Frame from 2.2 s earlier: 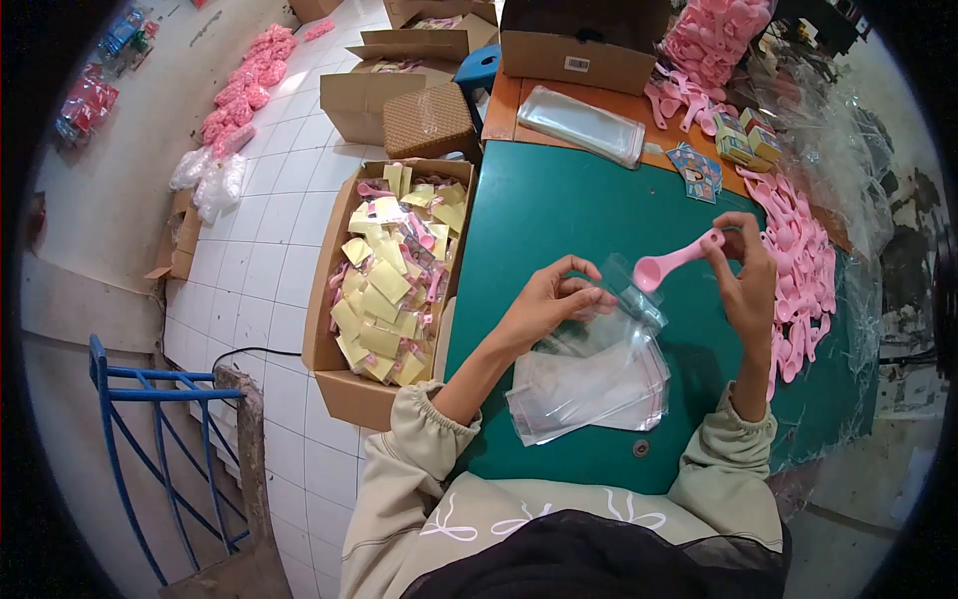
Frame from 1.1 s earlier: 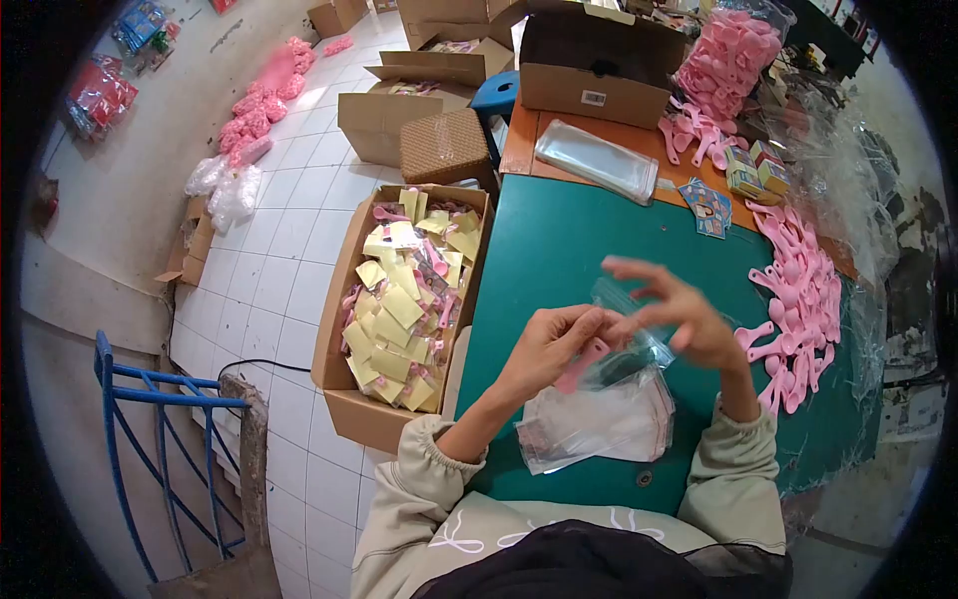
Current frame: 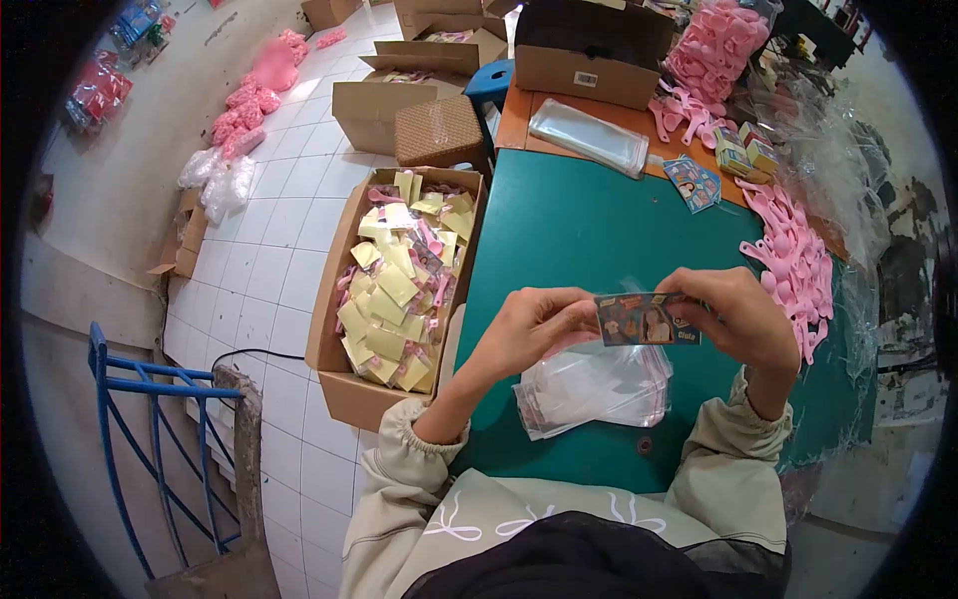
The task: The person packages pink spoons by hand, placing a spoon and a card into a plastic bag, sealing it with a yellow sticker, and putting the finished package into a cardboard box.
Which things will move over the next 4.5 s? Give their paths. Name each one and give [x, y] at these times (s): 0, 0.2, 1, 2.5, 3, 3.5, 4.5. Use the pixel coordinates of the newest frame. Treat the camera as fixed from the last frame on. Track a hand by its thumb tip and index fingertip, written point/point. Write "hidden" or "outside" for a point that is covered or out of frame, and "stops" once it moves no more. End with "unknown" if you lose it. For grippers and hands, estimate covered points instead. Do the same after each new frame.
pink plastic spoon: [572, 340] [581, 366] [572, 391] [571, 373] stops
clear plastic bag: [599, 320] [599, 350] [586, 375] [558, 351] [556, 359] [556, 360] [553, 346]
picture card with yellow back: [648, 319] [632, 346] [587, 366] [558, 330] stops
left hand: [591, 307]/[598, 315] [605, 335]/[612, 321] [541, 384]/[532, 320] [529, 398]/[527, 358] [537, 401]/[540, 355] [537, 406]/[556, 381] [539, 403]/[536, 390]
right hand: [673, 314]/[666, 295] [649, 341]/[650, 317] [619, 374]/[635, 373] [543, 432]/[549, 417] [600, 445]/[606, 431] [758, 298]/[760, 271] [594, 393]/[598, 381]

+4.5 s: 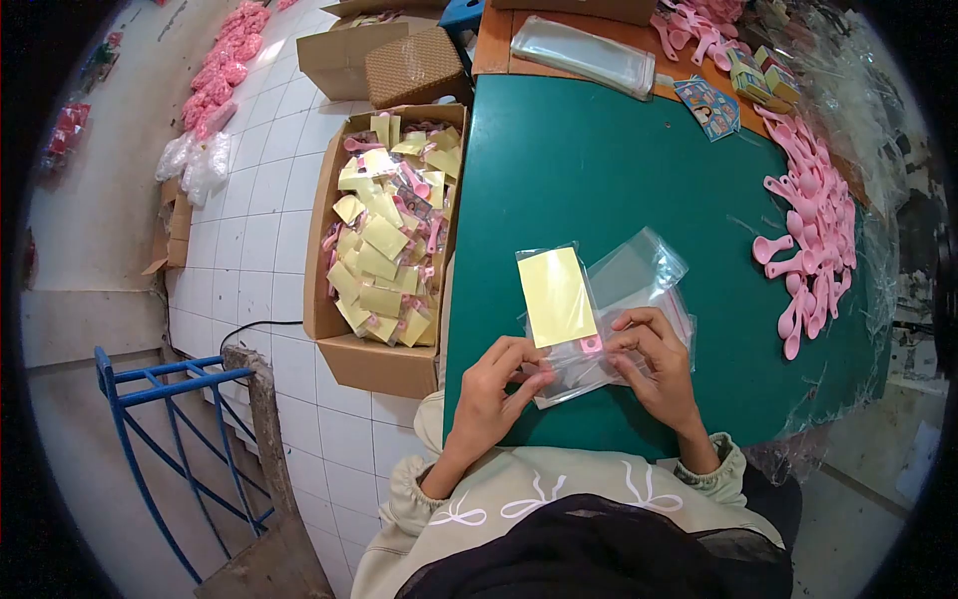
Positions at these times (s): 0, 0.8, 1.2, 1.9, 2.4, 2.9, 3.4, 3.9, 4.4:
pink plastic spoon: [590, 343] [592, 351] [589, 354] [585, 357] [467, 339] hidden hidden hidden hidden
clear plastic bag: [560, 307] [563, 316] [560, 310] [554, 313] [428, 297] hidden hidden hidden hidden
picture card with yellow back: [557, 297] [559, 303] [558, 304] [554, 305] [425, 290] hidden hidden hidden hidden
pink plastic spoon: [775, 247] [775, 247] [775, 247] [775, 247] [775, 247] [773, 249] [746, 234] [671, 263] [674, 258]
clear plastic bag: [632, 273] [632, 273] [632, 273] [632, 273] [632, 273] [632, 273] [637, 279] [621, 296] [616, 287]
left hand: [547, 375]/[543, 361] [542, 378]/[541, 365] [543, 377]/[539, 364] [540, 372]/[531, 345] [430, 360]/[395, 314] [540, 280]/[533, 251] [609, 273]/[609, 253] [624, 285]/[617, 262] [609, 281]/[608, 271]
right hand: [610, 361]/[614, 348] [596, 373]/[603, 356] [598, 362]/[602, 355] [590, 348]/[592, 327] [605, 346]/[604, 307] [776, 263]/[772, 241] [747, 249]/[752, 225] [703, 274]/[695, 253] [713, 249]/[712, 235]

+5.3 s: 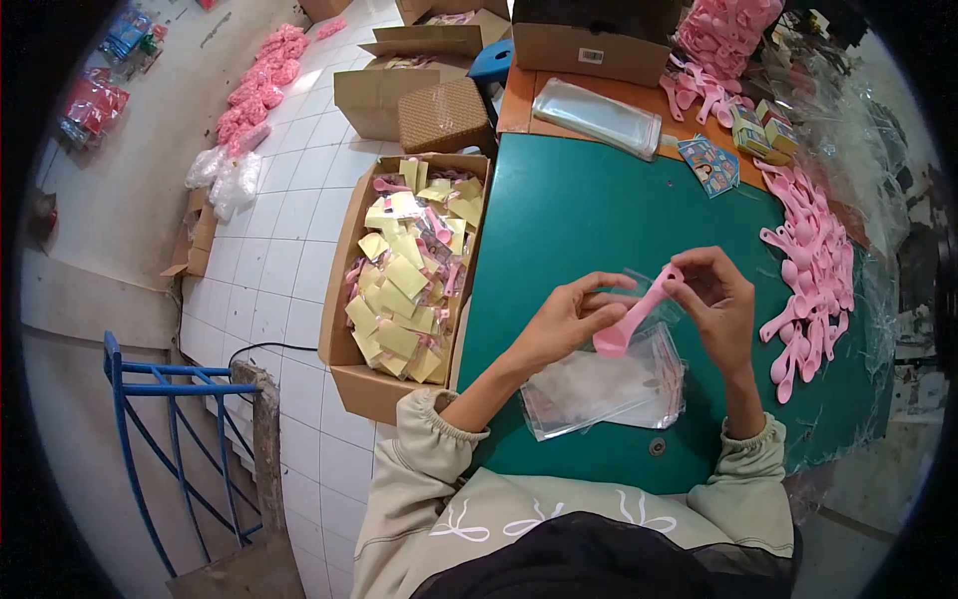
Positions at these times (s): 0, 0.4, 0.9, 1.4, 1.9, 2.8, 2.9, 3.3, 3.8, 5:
pink plastic spoon: [636, 313] [578, 334] [569, 321] [572, 332] [578, 365] [569, 357] [570, 356] [565, 366] [580, 336] hidden
clear plastic bag: [621, 322] [595, 303] [595, 282] [593, 306] [587, 352] [577, 341] [578, 340] [575, 352] [581, 325] [573, 265]
picture card with yellow back: [711, 165] [711, 165] [722, 165] [674, 252] [618, 332] [594, 321] [595, 324] [591, 332] [584, 304] [577, 232]
left hand: [622, 304]/[629, 296] [599, 281]/[623, 291] [578, 271]/[604, 275] [594, 279]/[615, 286] [604, 323]/[618, 302] [585, 316]/[598, 283] [587, 319]/[594, 277] [594, 322]/[576, 242] [569, 302]/[556, 251] [560, 307]/[543, 267]
right hand: [676, 277]/[683, 261] [708, 307]/[644, 272] [726, 180]/[740, 169] [711, 238]/[705, 206] [632, 328]/[643, 306] [623, 318]/[625, 306] [619, 323]/[618, 304] [604, 337]/[590, 314] [613, 311]/[613, 296] [583, 309]/[584, 286]

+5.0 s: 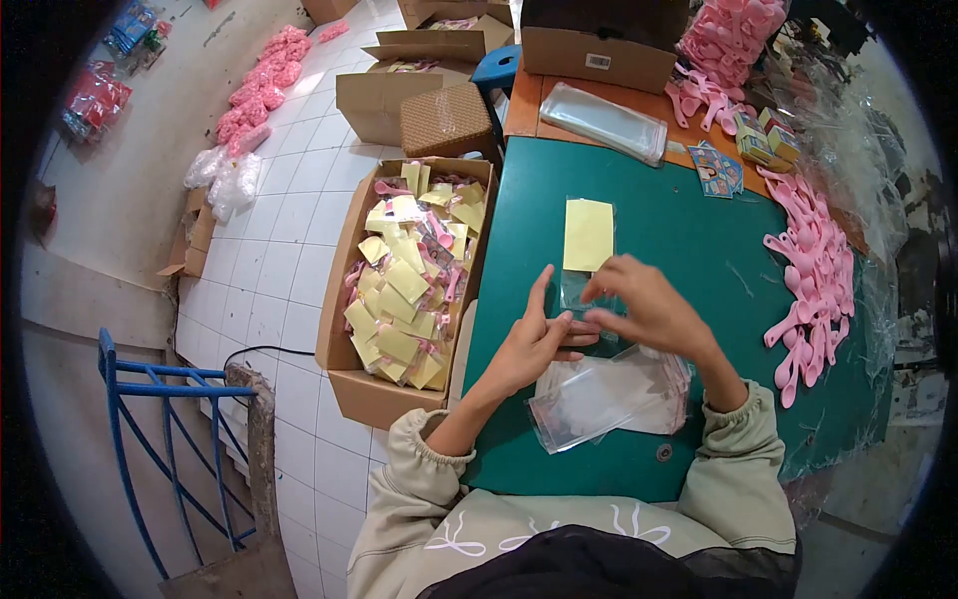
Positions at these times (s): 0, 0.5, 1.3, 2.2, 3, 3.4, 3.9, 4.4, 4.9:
clear plastic bag: [587, 267] [586, 267] [584, 275] [589, 284] [596, 266] [587, 258] [586, 257] [583, 260] [386, 270]
picture card with yellow back: [588, 235] [587, 235] [584, 248] [587, 252] [593, 253] [584, 251] [583, 249] [582, 251] [383, 265]
clear plastic bag: hidden hidden [634, 322] [634, 322] [634, 322] [634, 322] [634, 322] [634, 322] [754, 282]
left hand: [569, 311]/[551, 270] [556, 295]/[551, 274] [563, 305]/[560, 275] [570, 314]/[584, 308] [585, 318]/[581, 306] [581, 309]/[574, 304] [581, 304]/[574, 284] [578, 304]/[566, 263] [387, 306]/[371, 277]
right hand: [593, 313]/[595, 290] [587, 320]/[588, 303] [575, 350]/[582, 339] [632, 328]/[630, 280] [631, 305]/[633, 300] [622, 286]/[626, 286] [620, 286]/[620, 272] [618, 289]/[612, 266] [779, 211]/[769, 198]

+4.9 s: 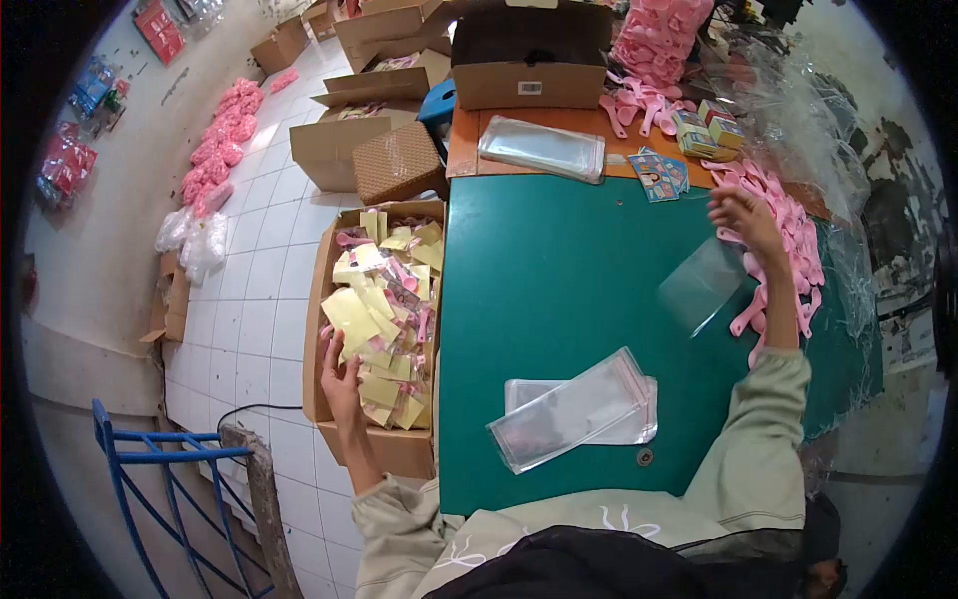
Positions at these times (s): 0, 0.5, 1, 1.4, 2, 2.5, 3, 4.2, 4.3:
clear plastic bag: [704, 282] [701, 244] [697, 213] [593, 347] [547, 349] [537, 380] [560, 369] [573, 379] [576, 373]
pink plastic spoon: hidden hidden hidden hidden hidden [686, 248] [667, 237] [591, 363] [593, 354]
bunch of pink plastic spoons: [763, 307] [763, 307] [763, 307] [763, 307] [747, 327] [660, 347] [654, 367] stops
left hand: [359, 358]/[341, 332] [372, 367]/[355, 358] [413, 259]/[406, 228] [573, 308]/[589, 322] [554, 323]/[555, 304] [543, 327]/[556, 325] [558, 337]/[569, 333] [581, 350]/[591, 338] [573, 346]/[586, 338]
right hand: [725, 203]/[713, 192] [718, 211]/[708, 196] [712, 224]/[708, 206] [623, 371]/[607, 368] [761, 274]/[749, 284] [692, 295]/[682, 274] [667, 253]/[660, 226] [616, 340]/[607, 334] [618, 336]/[609, 325]

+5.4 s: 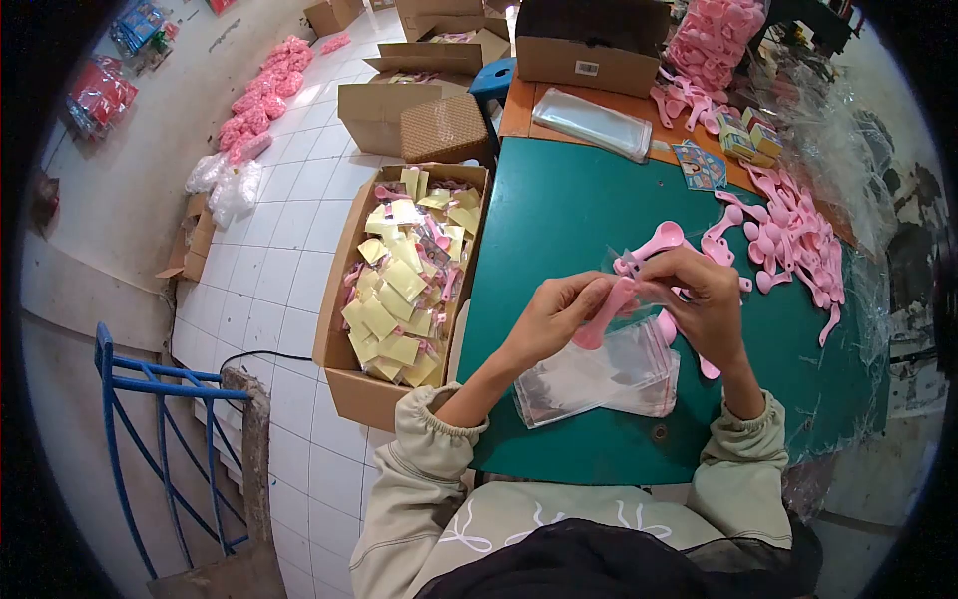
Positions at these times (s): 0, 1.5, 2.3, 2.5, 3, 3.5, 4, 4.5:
clear plastic bag: [614, 304] [585, 287] [601, 316] [602, 294] [618, 297] [617, 316] [624, 262] [568, 261]
pink plastic spoon: [605, 313] [569, 321] [577, 350] [571, 339] [589, 322] [606, 332] [619, 275] [589, 276]
picture card with yellow back: [700, 165] [670, 250] [623, 303] [619, 279] [641, 285] [625, 311] [614, 252] [566, 239]
left hand: [604, 283]/[626, 287] [577, 266]/[598, 280] [605, 284]/[603, 296] [598, 261]/[595, 283] [626, 268]/[614, 280] [635, 293]/[630, 246] [575, 278]/[568, 225] [561, 285]/[545, 257]
right hand: [648, 284]/[653, 269] [710, 234]/[698, 219] [777, 211]/[768, 210] [771, 224]/[769, 203] [671, 269]/[665, 264] [631, 305]/[630, 284] [655, 258]/[664, 254] [606, 283]/[602, 249]

